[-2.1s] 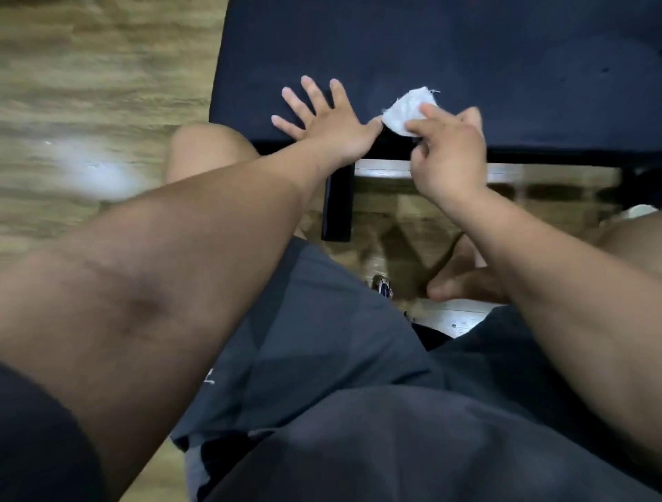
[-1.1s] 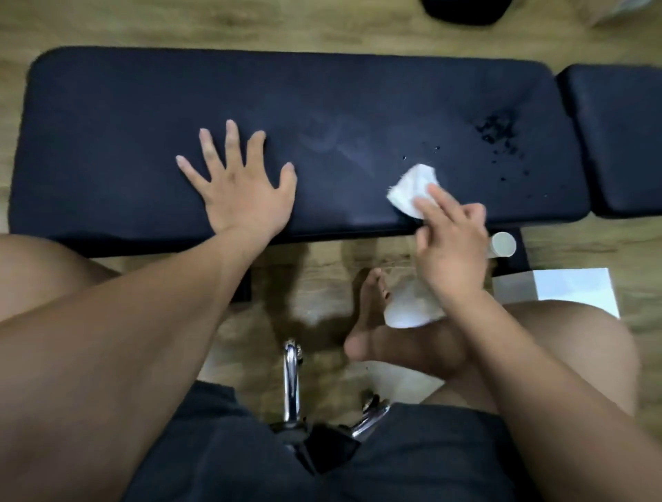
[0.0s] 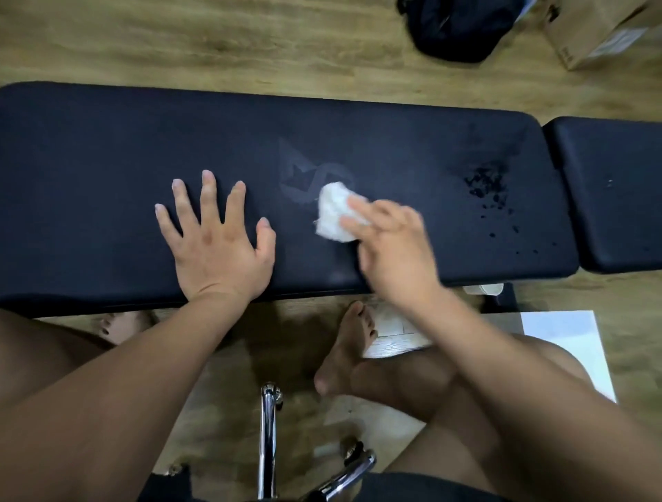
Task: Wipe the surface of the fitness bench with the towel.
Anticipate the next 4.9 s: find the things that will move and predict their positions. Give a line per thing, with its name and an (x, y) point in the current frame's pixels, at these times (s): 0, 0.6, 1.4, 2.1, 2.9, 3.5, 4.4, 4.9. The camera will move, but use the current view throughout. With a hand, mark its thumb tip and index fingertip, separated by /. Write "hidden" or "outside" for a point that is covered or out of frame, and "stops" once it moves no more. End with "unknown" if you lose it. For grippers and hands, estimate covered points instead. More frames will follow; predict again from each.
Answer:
white frayed towel: (336, 212) (312, 245) (471, 237) (450, 222) (423, 235) (384, 237) (512, 224) (377, 216)
left hand: (259, 221)/(232, 187) (252, 224)/(231, 188) (368, 234)/(366, 191) (371, 240)/(363, 198) stops
right hand: (370, 241)/(347, 228) (342, 271)/(320, 259) (487, 272)/(472, 251) (482, 262)/(467, 241) (465, 270)/(447, 246) (411, 277)/(397, 256) (524, 264)/(511, 241) (374, 259)/(364, 240)

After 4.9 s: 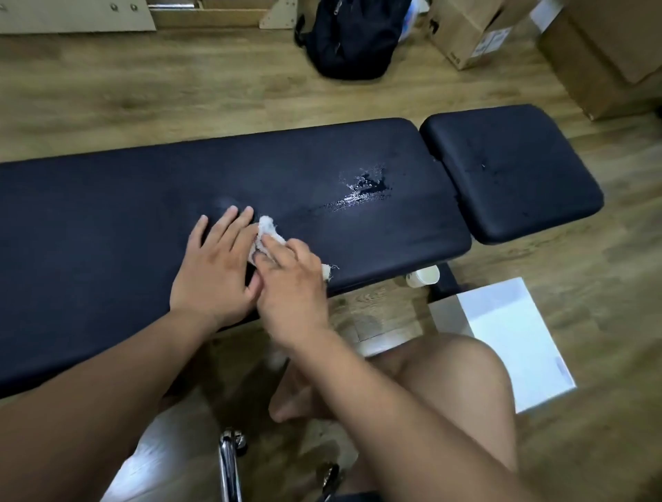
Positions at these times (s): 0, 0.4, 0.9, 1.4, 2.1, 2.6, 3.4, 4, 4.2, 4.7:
white frayed towel: (268, 238) (447, 186) (347, 182) (250, 217) (273, 180) (440, 178) (402, 205) (446, 194) (313, 225) (217, 160)
left hand: (263, 263)/(254, 226) (264, 265)/(252, 228) (246, 259)/(239, 222) (236, 265)/(234, 220) (186, 260)/(181, 232) (184, 259)/(182, 231) (183, 260)/(181, 231) (182, 261)/(180, 232) (183, 256)/(182, 231) (179, 245)/(172, 222)
right hand: (272, 280)/(262, 264) (451, 217)/(440, 202) (375, 216)/(351, 188) (263, 261)/(251, 242) (286, 209)/(280, 190) (433, 210)/(425, 202) (383, 246)/(380, 228) (441, 212)/(436, 196) (311, 265)/(298, 252) (232, 162)/(218, 159)

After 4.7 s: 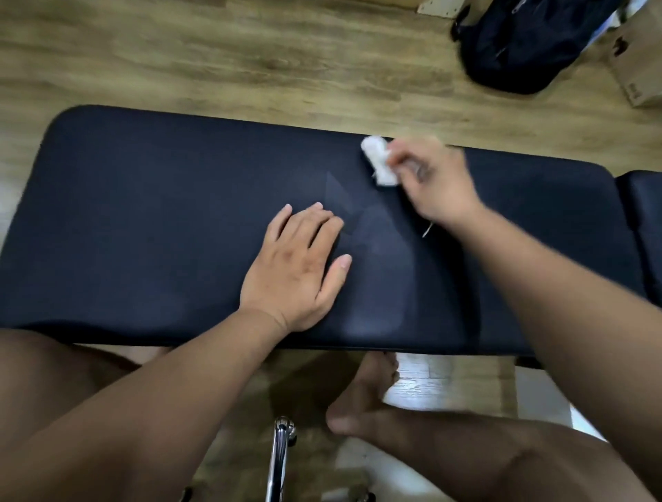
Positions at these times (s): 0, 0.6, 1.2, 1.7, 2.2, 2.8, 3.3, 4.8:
white frayed towel: (380, 160) (368, 301) (457, 141) (474, 174) (582, 176) (347, 179) (433, 182) (605, 280)
left hand: (340, 253)/(330, 222) (344, 257)/(330, 232) (342, 256)/(330, 231) (341, 256)/(329, 231) (340, 257)/(331, 233) (329, 258)/(330, 232) (271, 251)/(267, 205) (259, 240)/(248, 212)
right hand: (402, 171)/(389, 164) (376, 329)/(363, 295) (469, 171)/(458, 167) (578, 178)/(563, 175) (576, 178)/(583, 189) (372, 199)/(360, 183) (416, 211)/(428, 204) (599, 310)/(608, 297)

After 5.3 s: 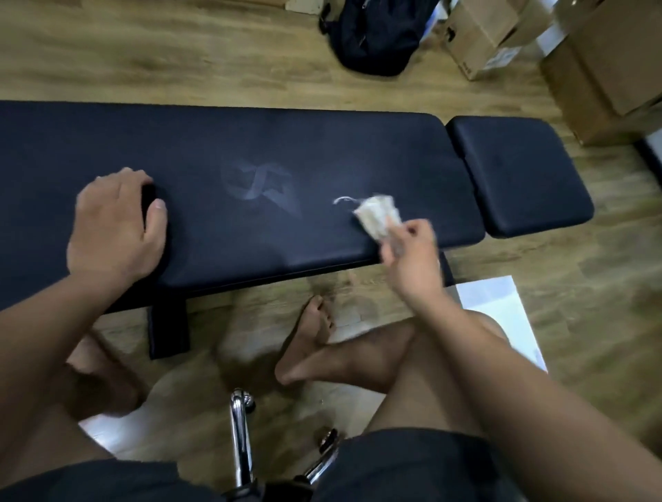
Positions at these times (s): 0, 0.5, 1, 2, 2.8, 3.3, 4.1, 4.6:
white frayed towel: (378, 217) (478, 203) (227, 257) (253, 176) (227, 132) (257, 153) (443, 127) (188, 157)
right hand: (395, 241)/(395, 228) (476, 227)/(476, 233) (265, 279)/(266, 266) (299, 191)/(300, 192) (236, 164)/(232, 159) (269, 143)/(268, 125) (433, 139)/(446, 132) (234, 172)/(222, 162)

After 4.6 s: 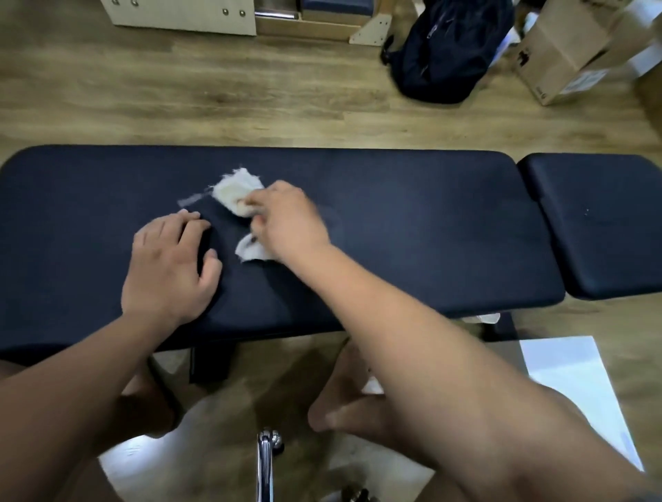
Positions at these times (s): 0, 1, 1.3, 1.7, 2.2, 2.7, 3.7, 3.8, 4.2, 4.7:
white frayed towel: (240, 199) (392, 227) (526, 175) (450, 166) (494, 146) (222, 256) outside outside (329, 264) (408, 149)
left hand: (210, 251)/(199, 230) (211, 251)/(198, 227) (213, 252)/(200, 229) (212, 250)/(200, 226) (212, 250)/(201, 228) (174, 250)/(181, 232) outside outside (220, 293)/(214, 259) (347, 270)/(326, 237)
right hand: (282, 215)/(271, 203) (427, 240)/(428, 230) (541, 188)/(547, 183) (453, 171)/(459, 159) (491, 165)/(489, 155) (233, 293)/(216, 266) outside (18, 355)/(11, 322) (356, 278)/(347, 258) (401, 172)/(401, 168)

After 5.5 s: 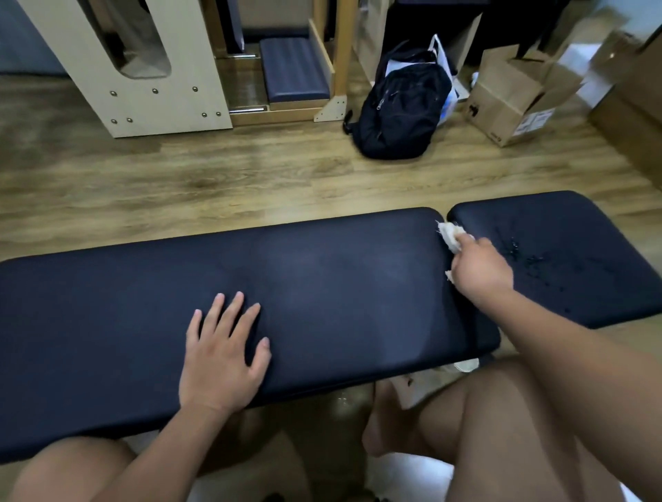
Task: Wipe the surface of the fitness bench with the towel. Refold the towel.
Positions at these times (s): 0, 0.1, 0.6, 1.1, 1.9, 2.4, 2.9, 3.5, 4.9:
white frayed towel: (451, 239) (470, 256) (464, 401) (495, 432) (446, 420) (397, 458) (436, 462) (455, 449) (493, 358)
left hand: (262, 338)/(251, 310) (263, 338)/(250, 309) (318, 343)/(305, 335) (471, 420)/(469, 449) (404, 390)/(406, 399) (409, 430)/(403, 437) (403, 442)/(380, 398) (417, 426)/(433, 397) (482, 370)/(479, 372)
right hand: (462, 259)/(462, 245) (476, 280)/(476, 268) (465, 398)/(463, 388) (529, 425)/(507, 424) (503, 422)/(501, 392) outside/(364, 499) (460, 437)/(462, 431) (479, 459)/(470, 410) (492, 358)/(504, 361)

